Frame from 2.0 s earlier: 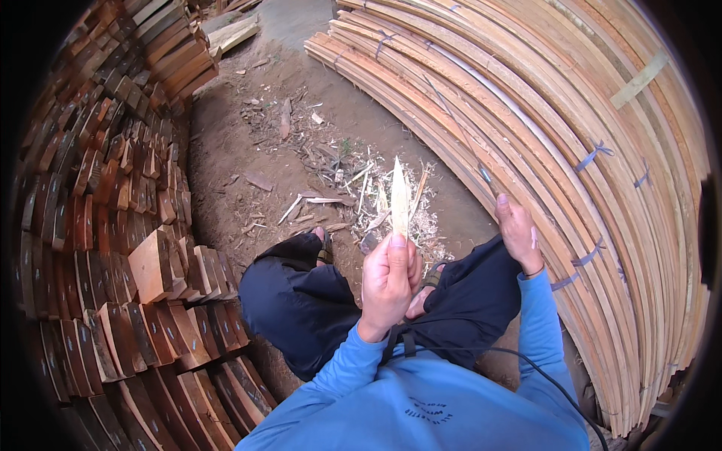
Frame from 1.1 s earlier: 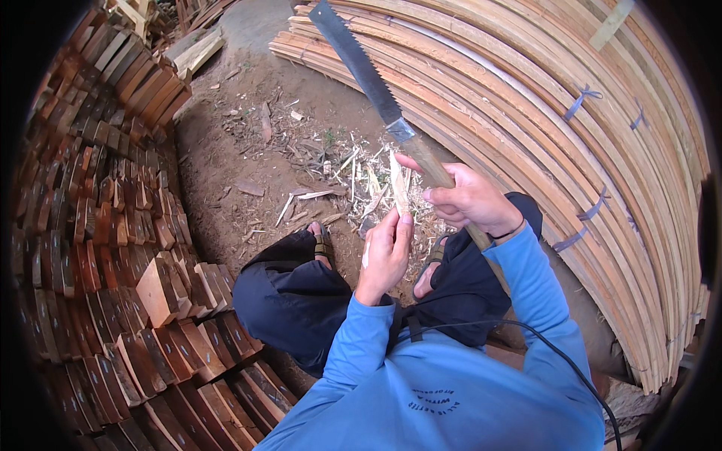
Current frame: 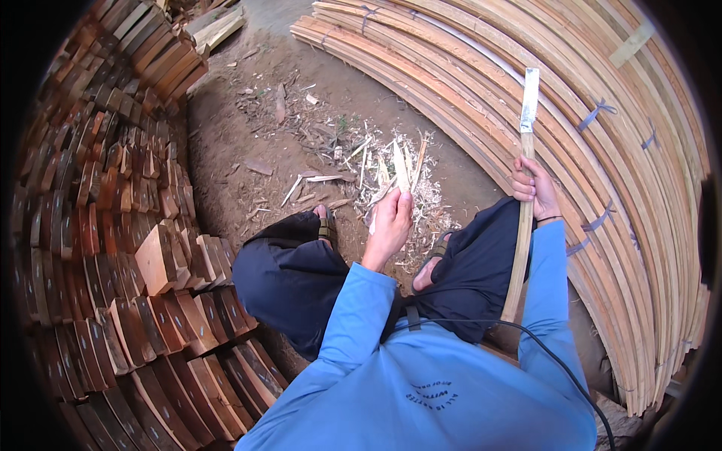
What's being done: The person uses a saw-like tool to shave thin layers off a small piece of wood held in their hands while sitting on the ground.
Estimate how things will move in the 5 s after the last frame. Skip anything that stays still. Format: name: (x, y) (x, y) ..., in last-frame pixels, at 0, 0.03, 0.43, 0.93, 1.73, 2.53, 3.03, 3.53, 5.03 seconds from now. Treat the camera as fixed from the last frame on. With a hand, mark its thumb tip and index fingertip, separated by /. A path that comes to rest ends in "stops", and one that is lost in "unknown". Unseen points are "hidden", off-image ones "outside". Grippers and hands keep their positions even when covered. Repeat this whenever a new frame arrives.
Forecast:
pointed wood piece: (402, 173) (403, 173) (399, 172) (411, 175) (418, 188) (414, 189) (408, 213) (394, 195) (390, 173)
hand saw with long wooden handle: (527, 141) (530, 141) (536, 141) (461, 150) (431, 150) (427, 152) (411, 163) (434, 152) (451, 169)
left hand: (408, 193)/(411, 207) (409, 193)/(411, 206) (405, 192)/(407, 205) (415, 199)/(416, 212) (355, 183)/(364, 180) (362, 184)/(371, 183) (382, 194)/(392, 187) (365, 186)/(371, 181) (388, 189)/(402, 197)
right hand: (523, 157)/(520, 166) (524, 155)/(521, 164) (530, 156)/(525, 164) (456, 180)/(444, 186) (426, 194)/(428, 197) (424, 198)/(427, 200) (418, 209)/(417, 213) (434, 201)/(431, 207) (460, 184)/(469, 208)

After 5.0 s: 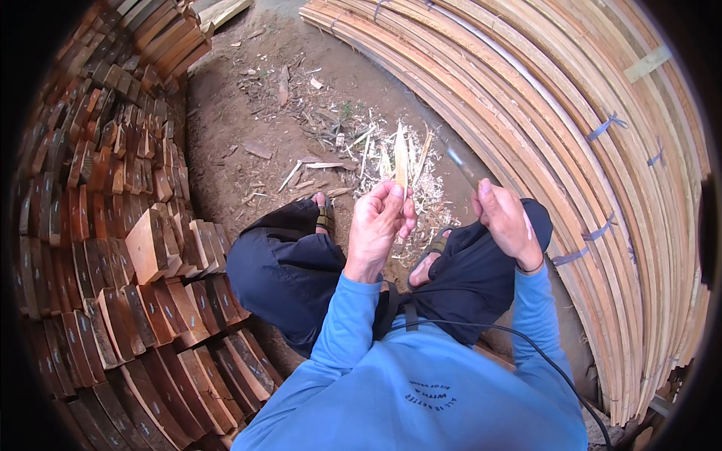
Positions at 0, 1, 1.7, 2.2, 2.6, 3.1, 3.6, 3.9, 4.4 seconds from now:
pointed wood piece: (400, 167) (400, 187) (388, 172) (399, 177) (387, 163) (404, 175) (398, 170) (403, 184) (393, 182)
hand saw with long wooden handle: (464, 168) (460, 181) (465, 158) (460, 166) (475, 163) (450, 183) (450, 204) (459, 181) (453, 183)
left hand: (397, 184)/(411, 193) (386, 184)/(405, 197) (374, 180)/(394, 189) (387, 189)/(403, 206) (394, 185)/(407, 193) (411, 195)/(411, 219) (393, 203)/(396, 223) (391, 191)/(399, 215) (384, 191)/(392, 215)
right hand: (473, 185)/(479, 210) (472, 194)/(498, 203) (480, 168)/(501, 184) (482, 167)/(502, 182) (487, 171)/(502, 194) (463, 191)/(480, 207) (460, 213)/(483, 221) (464, 195)/(486, 203) (461, 194)/(483, 203)

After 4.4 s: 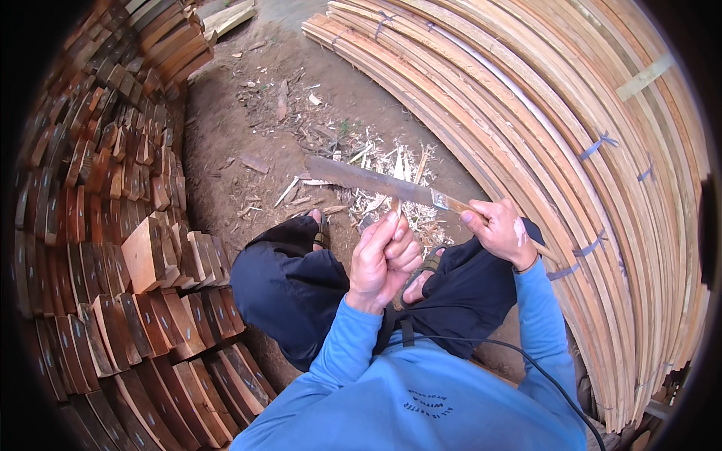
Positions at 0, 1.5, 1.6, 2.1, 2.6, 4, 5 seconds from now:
pointed wood piece: (396, 203) (399, 185) (400, 186) (396, 186) (394, 194) (396, 178) (384, 184)
hand saw with long wooden handle: (451, 204) (453, 216) (451, 217) (450, 211) (459, 203) (443, 202) (472, 183)
right hand: (459, 215)/(479, 223) (467, 223)/(489, 234) (462, 225)/(486, 233) (462, 219)/(483, 229) (471, 211)/(490, 224) (455, 209)/(473, 222) (483, 189)/(497, 210)

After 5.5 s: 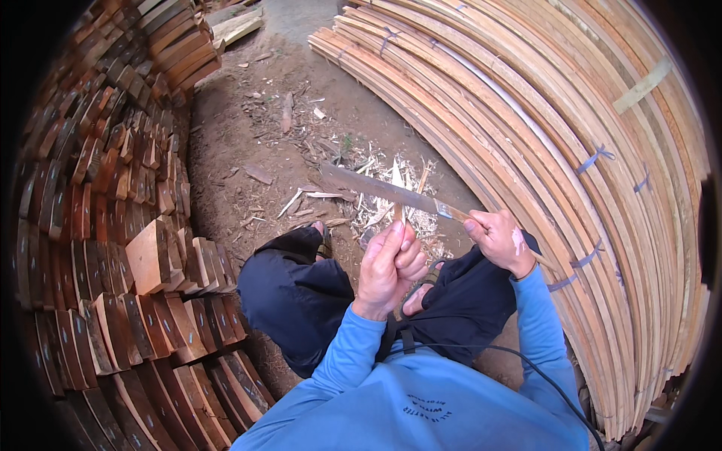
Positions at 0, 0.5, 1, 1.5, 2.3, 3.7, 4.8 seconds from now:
pointed wood piece: (398, 210) (383, 197) (406, 214) (403, 214) (401, 201) (420, 207) (388, 188)
hand saw with long wooden handle: (455, 214) (490, 173) (450, 209) (452, 212) (467, 205) (458, 181) (441, 218)
left hand: (394, 220)/(402, 246) (382, 220)/(393, 246) (393, 222)/(398, 250) (399, 225)/(405, 253) (401, 223)/(407, 250) (419, 237)/(421, 267) (391, 217)/(398, 242)
right hand: (463, 222)/(480, 232) (494, 183)/(507, 206) (461, 219)/(482, 228) (461, 223)/(484, 231) (476, 210)/(491, 224) (469, 192)/(484, 208) (454, 225)/(471, 239)

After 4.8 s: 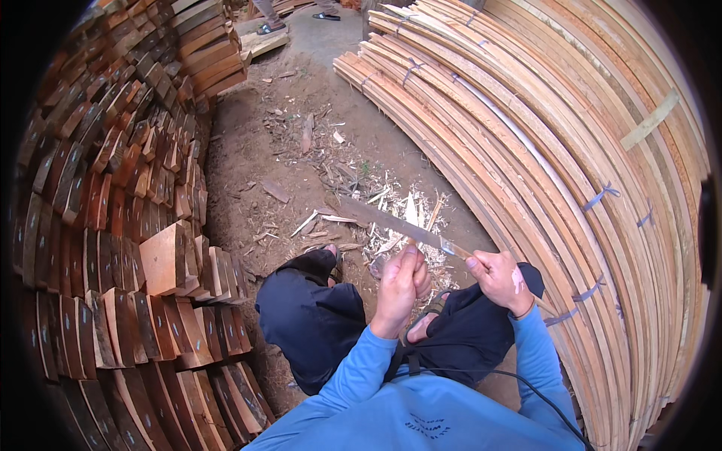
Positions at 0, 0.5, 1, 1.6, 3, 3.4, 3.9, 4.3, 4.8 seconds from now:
pointed wood piece: (412, 219) (406, 227) (430, 230) (412, 223) (412, 246) (422, 236) (414, 233) (420, 234) hidden
hand saw with long wooden handle: (457, 250) (471, 236) (480, 213) (465, 250) (462, 247) (484, 204) (460, 259) (475, 214) (462, 250)
left hand: (412, 246)/(417, 270) (407, 246)/(413, 271) (422, 258)/(426, 285) (413, 254)/(416, 282) (402, 253)/(398, 278) (401, 260)/(398, 288) (399, 259)/(391, 287) (400, 260)/(398, 289) unknown
right hand: (469, 257)/(482, 271) (477, 245)/(490, 261) (486, 226)/(499, 244) (473, 255)/(489, 263) (472, 256)/(489, 266) (487, 219)/(497, 234) (468, 269)/(491, 270) (481, 225)/(496, 243) (472, 257)/(490, 265)

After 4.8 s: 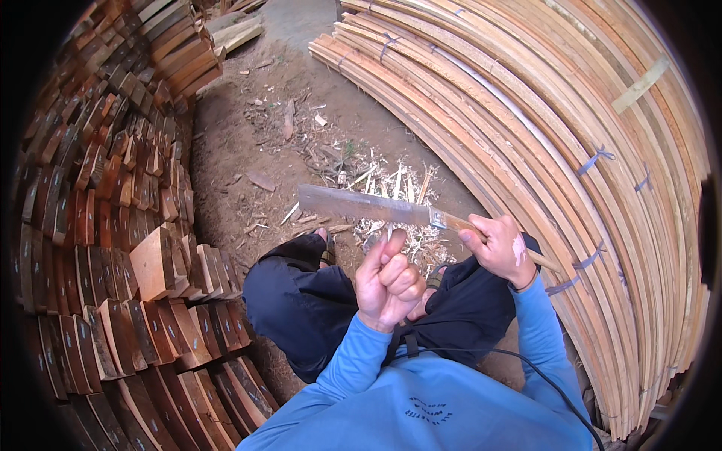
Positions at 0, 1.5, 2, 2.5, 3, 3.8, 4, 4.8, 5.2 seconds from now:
pointed wood piece: hidden (397, 200) (385, 206) (453, 209) (460, 224) (447, 213) (443, 210) (407, 201) (404, 208)
hand saw with long wooden handle: (449, 222) (441, 223) (470, 179) (479, 166) (480, 171) (475, 153) (470, 146) (454, 139) (425, 149)
right hand: (459, 229)/(480, 236) (451, 235)/(470, 240) (474, 187)/(487, 200) (474, 202)/(469, 213) (474, 210)/(470, 206) (465, 197)/(462, 200) (459, 193)/(457, 196) (426, 195)/(422, 196) (411, 205)/(415, 206)

